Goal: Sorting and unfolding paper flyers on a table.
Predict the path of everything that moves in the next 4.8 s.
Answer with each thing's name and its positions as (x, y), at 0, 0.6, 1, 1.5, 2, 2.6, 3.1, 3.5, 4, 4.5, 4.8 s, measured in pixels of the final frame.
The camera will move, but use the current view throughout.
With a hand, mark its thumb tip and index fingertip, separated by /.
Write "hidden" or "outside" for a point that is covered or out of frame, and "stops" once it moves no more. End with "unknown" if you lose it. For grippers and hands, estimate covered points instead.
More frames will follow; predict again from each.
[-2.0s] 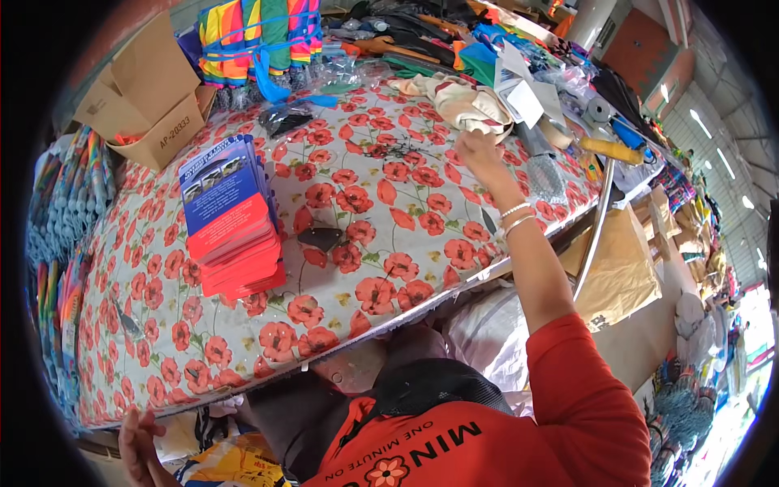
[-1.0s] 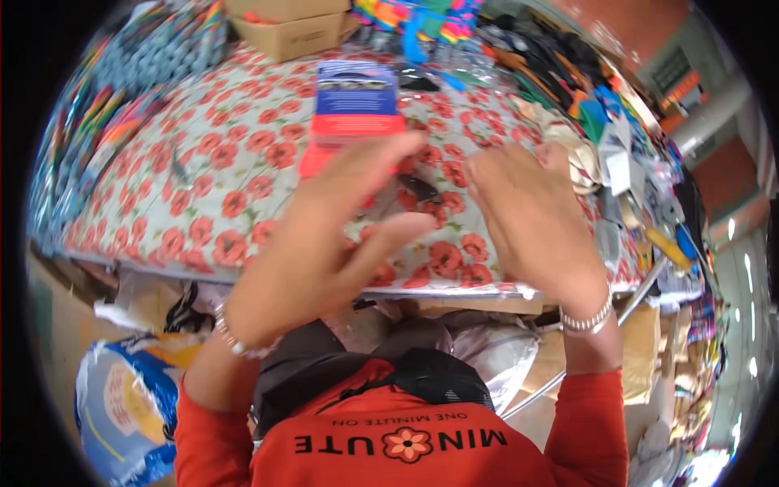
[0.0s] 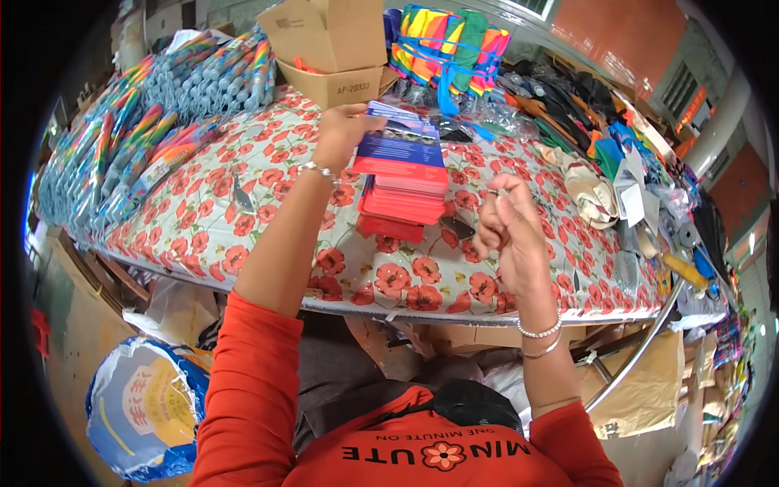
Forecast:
blue and red printed card: (400, 146) (389, 252) (392, 264) (379, 298) (328, 324) (362, 316) (438, 326) (426, 309) (412, 308) (394, 314) (395, 318)
small black loop fastener: (493, 191) (450, 199) hidden hidden hidden hidden hidden (421, 236) (416, 261) (398, 263) (397, 265)
left hand: (385, 119)/(368, 112) (373, 225)/(375, 174) (383, 246)/(377, 190) (356, 256)/(361, 222) (316, 257)/(320, 234) (322, 237)/(332, 233) (395, 251)/(401, 252) (401, 252)/(411, 246) (390, 264)/(394, 235) (383, 265)/(367, 206) (382, 269)/(372, 221)
right hand: (504, 189)/(490, 193) (452, 206)/(458, 202) (428, 196)/(432, 192) (395, 236)/(397, 229) (355, 268)/(355, 259) (387, 246)/(394, 232) (437, 251)/(426, 235) (437, 232)/(423, 230) (421, 261)/(422, 251) (408, 262)/(410, 253) (403, 264)/(408, 256)

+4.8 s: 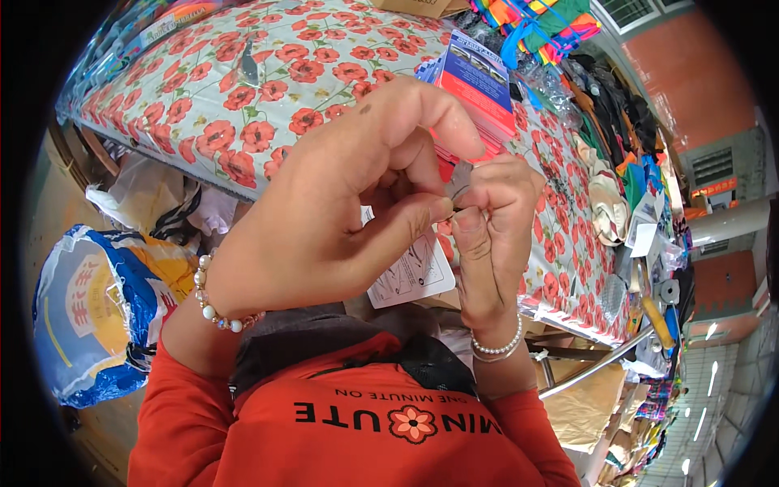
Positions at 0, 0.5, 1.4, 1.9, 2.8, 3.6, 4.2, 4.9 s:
blue and red printed card: (411, 270) (417, 313) (62, 260) (89, 306) hidden hidden hidden hidden
small black loop fastener: (455, 209) (455, 253) hidden hidden hidden hidden hidden hidden
left hand: (435, 208)/(453, 139) (464, 233)/(446, 177) unknown
right hand: (458, 210)/(467, 202) (452, 248)/(463, 237) (514, 164)/(502, 142) (493, 145)/(482, 125) (584, 205)/(588, 210) (563, 180)/(565, 182) (568, 175)/(571, 172) (578, 161)/(571, 158)

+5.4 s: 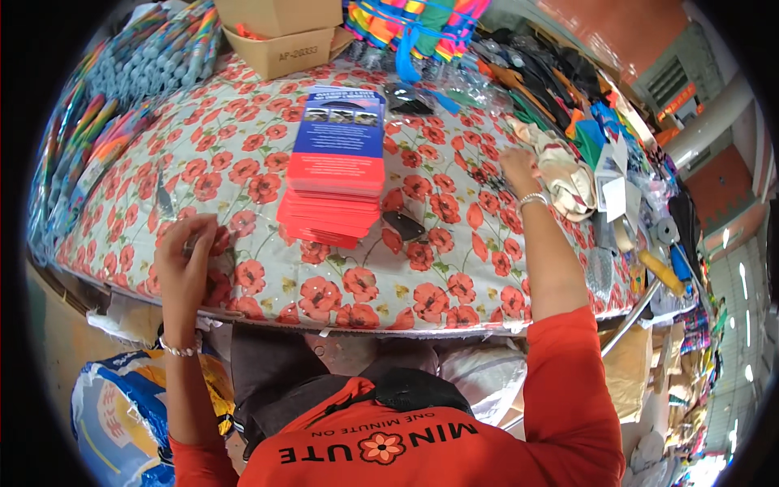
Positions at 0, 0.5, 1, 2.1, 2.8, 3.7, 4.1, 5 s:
blue and red printed card: (340, 138) (345, 134) (290, 121) (270, 238) (262, 279) (272, 320) (284, 326) (303, 312)
small black loop fastener: hidden hidden hidden hidden hidden (262, 195) (266, 211) (254, 254)
left hand: (206, 233)/(208, 222) (324, 95)/(310, 86) (258, 52)/(263, 45) (221, 220)/(239, 168) (192, 216)/(210, 188) (237, 240)/(257, 224) (251, 239)/(268, 220) (232, 271)/(185, 179)
right hand: (499, 158)/(501, 158) (537, 139)/(538, 146) (533, 142)/(530, 147) (293, 151)/(294, 138) (247, 232)/(259, 221) (273, 215)/(281, 181) (272, 206)/(273, 183) (273, 249)/(278, 233)

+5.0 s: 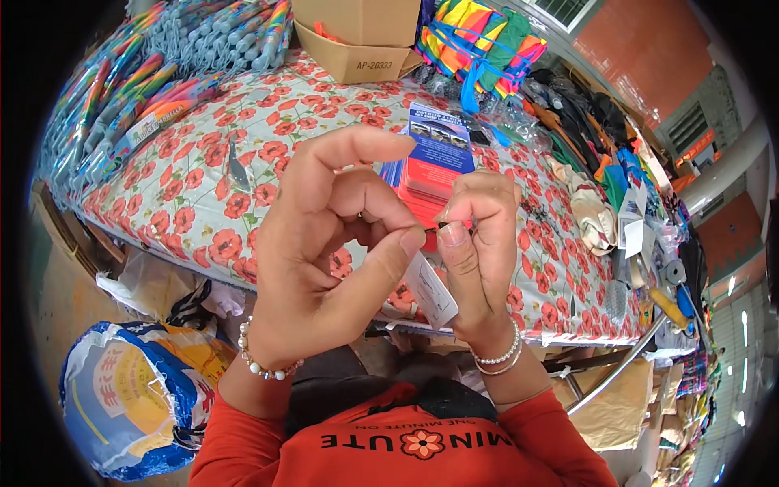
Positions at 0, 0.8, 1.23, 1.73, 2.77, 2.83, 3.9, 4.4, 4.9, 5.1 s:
blue and red printed card: (430, 290) (429, 313) (391, 295) (109, 412) hidden hidden hidden hidden hidden hidden
small black loop fastener: (436, 226) (433, 249) (350, 246) hidden hidden hidden hidden hidden hidden hidden
left hand: (417, 236)/(388, 145) (415, 236)/(386, 157) (319, 251)/(317, 205) unknown
right hand: (445, 227)/(446, 216) (436, 255)/(440, 237) (404, 249)/(392, 204) (374, 285)/(359, 248) (552, 191)/(544, 181) (511, 197)/(504, 172) outside outside (563, 240)/(572, 238) (548, 226)/(556, 230)

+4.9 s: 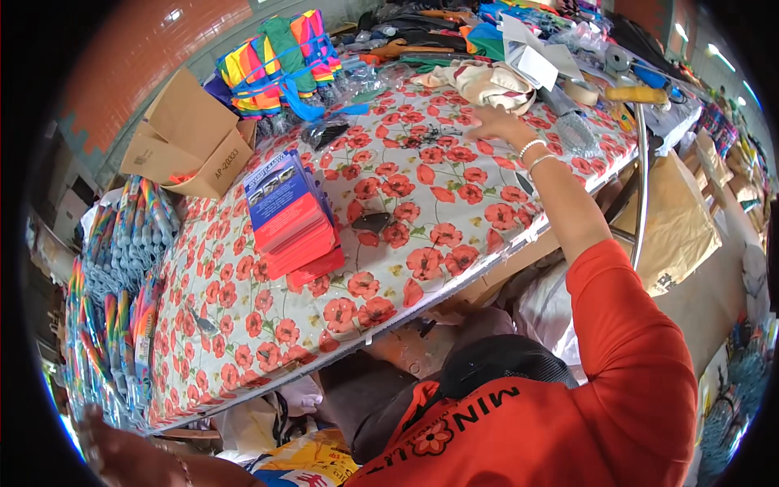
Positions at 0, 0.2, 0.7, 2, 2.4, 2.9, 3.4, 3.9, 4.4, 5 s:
blue and red printed card: (280, 200) (280, 200) (280, 200) (280, 200) (280, 200) (280, 200) (271, 209) (271, 206) (224, 229) (270, 322)
right hand: (465, 133)/(474, 122) (445, 135)/(457, 130) (439, 126)/(441, 126) (444, 127)/(434, 122) (385, 137)/(386, 131) (390, 119)/(393, 120) (405, 128)/(409, 130) (410, 114)/(411, 114) (350, 108)/(355, 109) (255, 242)/(253, 232)

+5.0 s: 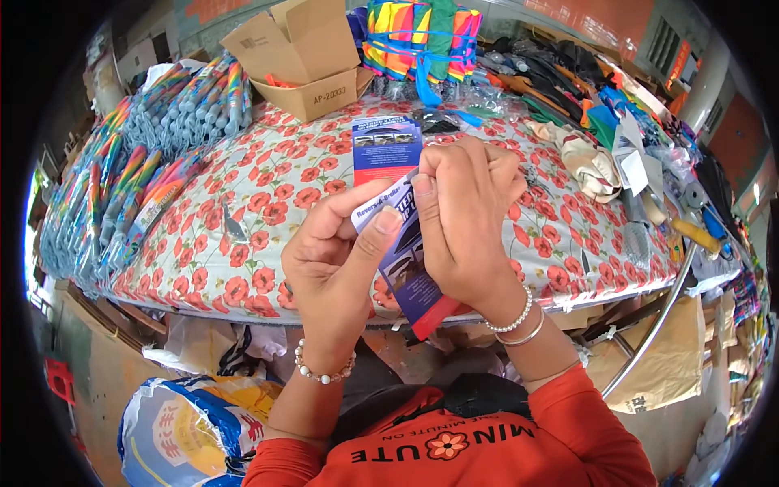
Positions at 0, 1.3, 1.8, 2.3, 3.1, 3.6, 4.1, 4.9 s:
blue and red printed card: (405, 258) (396, 288) (372, 332) (383, 305) (416, 302) (418, 304) (443, 336) (147, 445)
small black loop fastener: hidden (342, 225) (383, 232) (401, 226) (400, 260) (401, 264) hidden hidden
left hand: (391, 219)/(382, 183) (335, 238)/(348, 218) (366, 269)/(374, 257) (374, 248)/(378, 231) (384, 270)/(355, 204) (384, 273)/(366, 213) (423, 268)/(395, 237) (134, 470)/(134, 462)
right hand: (427, 178)/(427, 168) (402, 246)/(391, 227) (399, 239)/(393, 216) (415, 224)/(407, 217) (414, 254)/(411, 246) (411, 259)/(412, 253) (428, 268)/(424, 254) (397, 224)/(382, 221)

